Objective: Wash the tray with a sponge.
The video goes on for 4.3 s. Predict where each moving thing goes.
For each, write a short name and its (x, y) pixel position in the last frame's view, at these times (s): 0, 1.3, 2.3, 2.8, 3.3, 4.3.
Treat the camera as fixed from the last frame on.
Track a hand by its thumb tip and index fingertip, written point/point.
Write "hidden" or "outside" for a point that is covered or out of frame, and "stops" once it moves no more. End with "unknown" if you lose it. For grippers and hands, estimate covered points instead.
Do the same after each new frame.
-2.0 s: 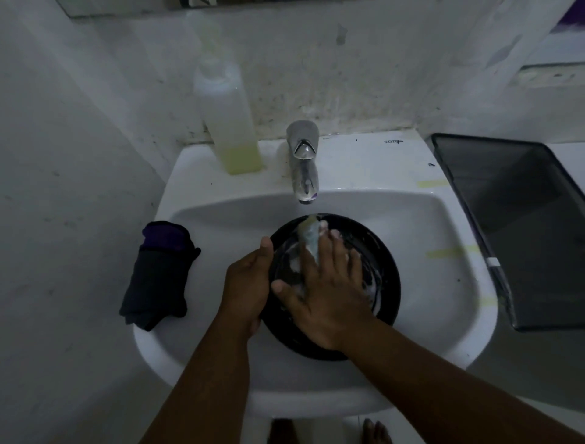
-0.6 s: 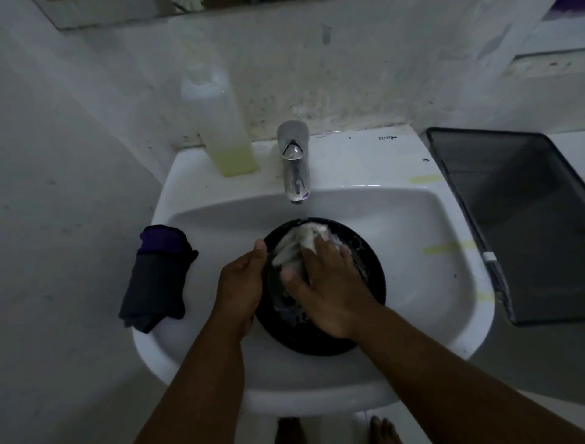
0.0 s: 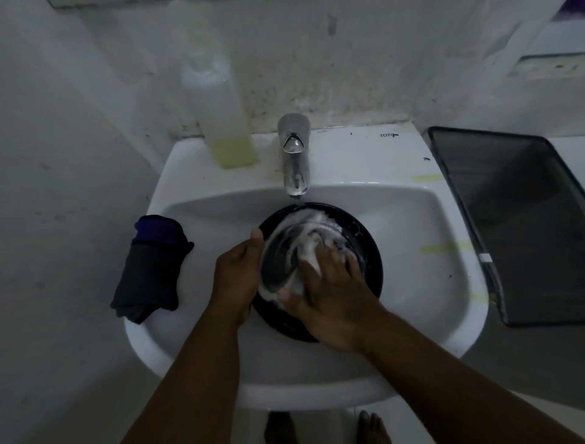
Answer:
round black tray: (315, 272) (314, 275) (304, 272) (314, 280) (301, 264) (306, 270)
green and yellow sponge: (311, 252) (293, 232) (283, 311) (272, 253) (295, 301) (315, 218)
left hand: (257, 228)/(277, 249) (258, 233)/(277, 247) (241, 229)/(256, 258) (253, 232)/(273, 256) (233, 240)/(256, 255) (280, 211)/(286, 213)
right hand: (280, 296)/(296, 253) (262, 267)/(284, 231) (268, 357)/(268, 310) (249, 291)/(258, 254) (287, 340)/(289, 306) (295, 223)/(299, 203)

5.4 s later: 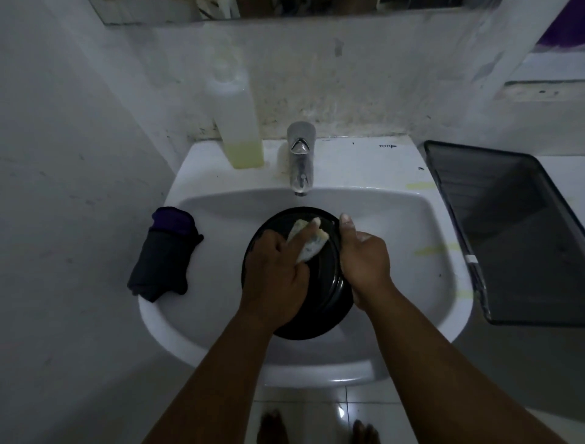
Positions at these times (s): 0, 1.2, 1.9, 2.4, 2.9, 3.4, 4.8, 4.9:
green and yellow sponge: (308, 241) (297, 244) (308, 250) (312, 253) (316, 255) (295, 245) stops
left hand: (301, 260)/(307, 220) (300, 251)/(295, 222) (313, 256)/(318, 225) (313, 258)/(301, 223) (317, 261)/(316, 222) (299, 256)/(291, 222) (309, 244)/(294, 242) (311, 243)/(295, 245)
right hand: (347, 214)/(341, 257) (334, 222)/(325, 242) (336, 225)/(327, 244) (337, 223)/(324, 245) (338, 223)/(324, 244) (335, 221)/(320, 242) (338, 221)/(324, 240) (339, 221)/(325, 239)

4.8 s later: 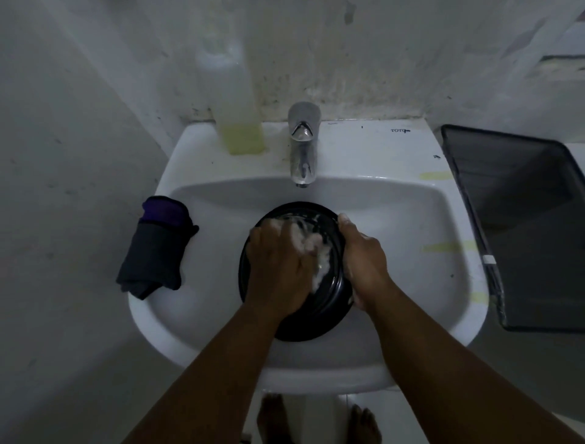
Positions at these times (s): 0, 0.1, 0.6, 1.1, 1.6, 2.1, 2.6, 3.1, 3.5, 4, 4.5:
round black tray: (298, 272) (298, 274) (299, 275) (296, 276) (293, 274) (300, 273) (297, 269) (295, 272) (300, 257) stops
green and yellow sponge: (297, 236) (298, 237) (273, 228) (292, 217) (340, 210) (261, 197) (298, 251) (326, 262) (290, 254) (306, 250) (270, 251)
left hand: (311, 240)/(294, 237) (313, 240)/(296, 240) (284, 226)/(270, 228) (303, 216)/(289, 218) (349, 210)/(328, 201) (270, 191)/(259, 194) (321, 252)/(295, 241) (340, 263)/(320, 256) (316, 260)/(295, 253) (326, 257)/(303, 250) (286, 254)/(261, 247)
right hand: (343, 215)/(327, 237) (344, 215)/(328, 236) (343, 217)/(326, 240) (340, 216)/(321, 245) (345, 217)/(327, 250) (345, 219)/(325, 241) (343, 215)/(327, 236) (341, 221)/(322, 235) (354, 217)/(334, 229) (351, 224)/(329, 235) (354, 225)/(331, 232)

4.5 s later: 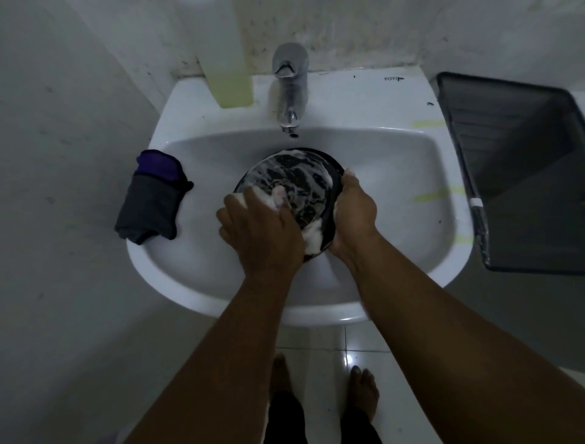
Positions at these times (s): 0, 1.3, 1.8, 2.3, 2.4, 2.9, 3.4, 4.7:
round black tray: (289, 207) (287, 223) (287, 225) (292, 226) (292, 221) (288, 208) (295, 223) (284, 216)
green and yellow sponge: (261, 199) (281, 143) (306, 148) (309, 154) (330, 177) (279, 198) (233, 186) (307, 199)
left hand: (275, 200)/(252, 196) (292, 139)/(273, 135) (317, 147)/(304, 144) (321, 152)/(311, 160) (342, 182)/(331, 180) (292, 191)/(283, 199) (231, 180)/(230, 184) (324, 200)/(306, 194)
right hand: (343, 172)/(322, 182) (333, 165)/(311, 188) (335, 169)/(311, 194) (335, 178)/(326, 187) (323, 189)/(318, 195) (338, 164)/(316, 182) (343, 165)/(328, 192) (339, 165)/(320, 187)

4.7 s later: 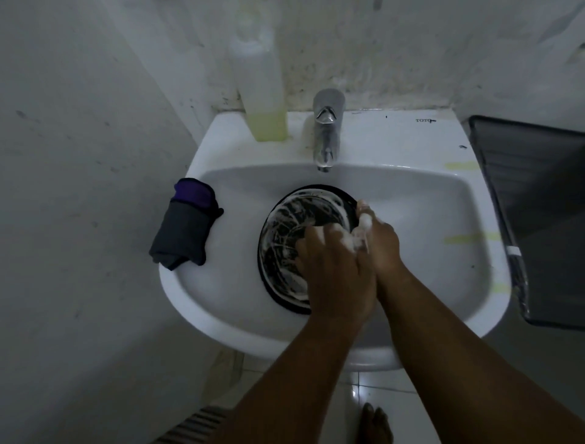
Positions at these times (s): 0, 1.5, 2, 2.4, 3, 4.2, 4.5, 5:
round black tray: (313, 250) (332, 256) (323, 256) (330, 249) (321, 259) (325, 258) (327, 261) (333, 248)
green and yellow sponge: (338, 236) (274, 200) (276, 275) (292, 250) (321, 228) (340, 222) (336, 236) (338, 224)
left hand: (357, 240)/(336, 230) (325, 162)/(293, 202) (280, 203)/(251, 218) (250, 192)/(255, 193) (293, 181)/(317, 193) (298, 220)/(288, 229) (300, 215)/(288, 226) (290, 202)/(278, 222)
right hand: (371, 203)/(350, 223) (342, 235)/(358, 276) (317, 274)/(340, 295) (298, 294)/(321, 289) (347, 199)/(331, 238) (365, 183)/(368, 232) (358, 199)/(361, 246) (351, 193)/(369, 235)

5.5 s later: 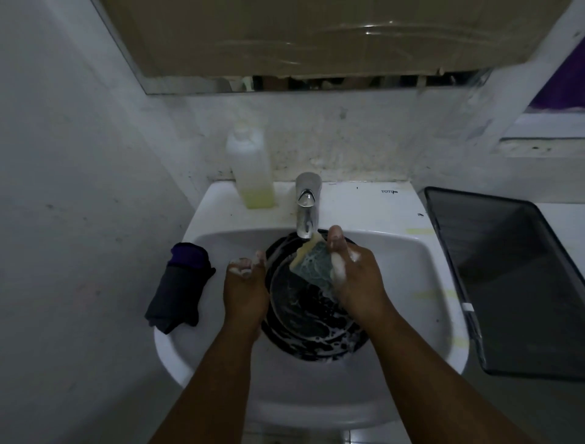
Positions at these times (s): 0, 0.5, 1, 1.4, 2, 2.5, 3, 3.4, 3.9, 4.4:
round black tray: (314, 295) (309, 284) (305, 282) (300, 283) (315, 300) (317, 301) (316, 299) (323, 301) (321, 298) (318, 298)
green and yellow sponge: (313, 263) (305, 231) (307, 219) (316, 276) (304, 282) hidden hidden hidden hidden hidden
left hand: (257, 252)/(256, 265) (245, 244)/(255, 249) (237, 242)/(242, 241) (236, 246)/(242, 246) (257, 263)/(268, 265) (257, 263)/(264, 259) (259, 263)/(260, 256) (270, 263)/(272, 260) (265, 262)/(265, 260) (262, 259)/(265, 259)
right hand: (337, 229)/(338, 271) (332, 184)/(322, 242) (332, 176)/(324, 223) (323, 246)/(347, 282) (304, 262)/(324, 265) (284, 277)/(297, 272) (272, 296)/(278, 285) (279, 279)/(298, 266) (271, 294)/(282, 279) (281, 317)/(285, 300)

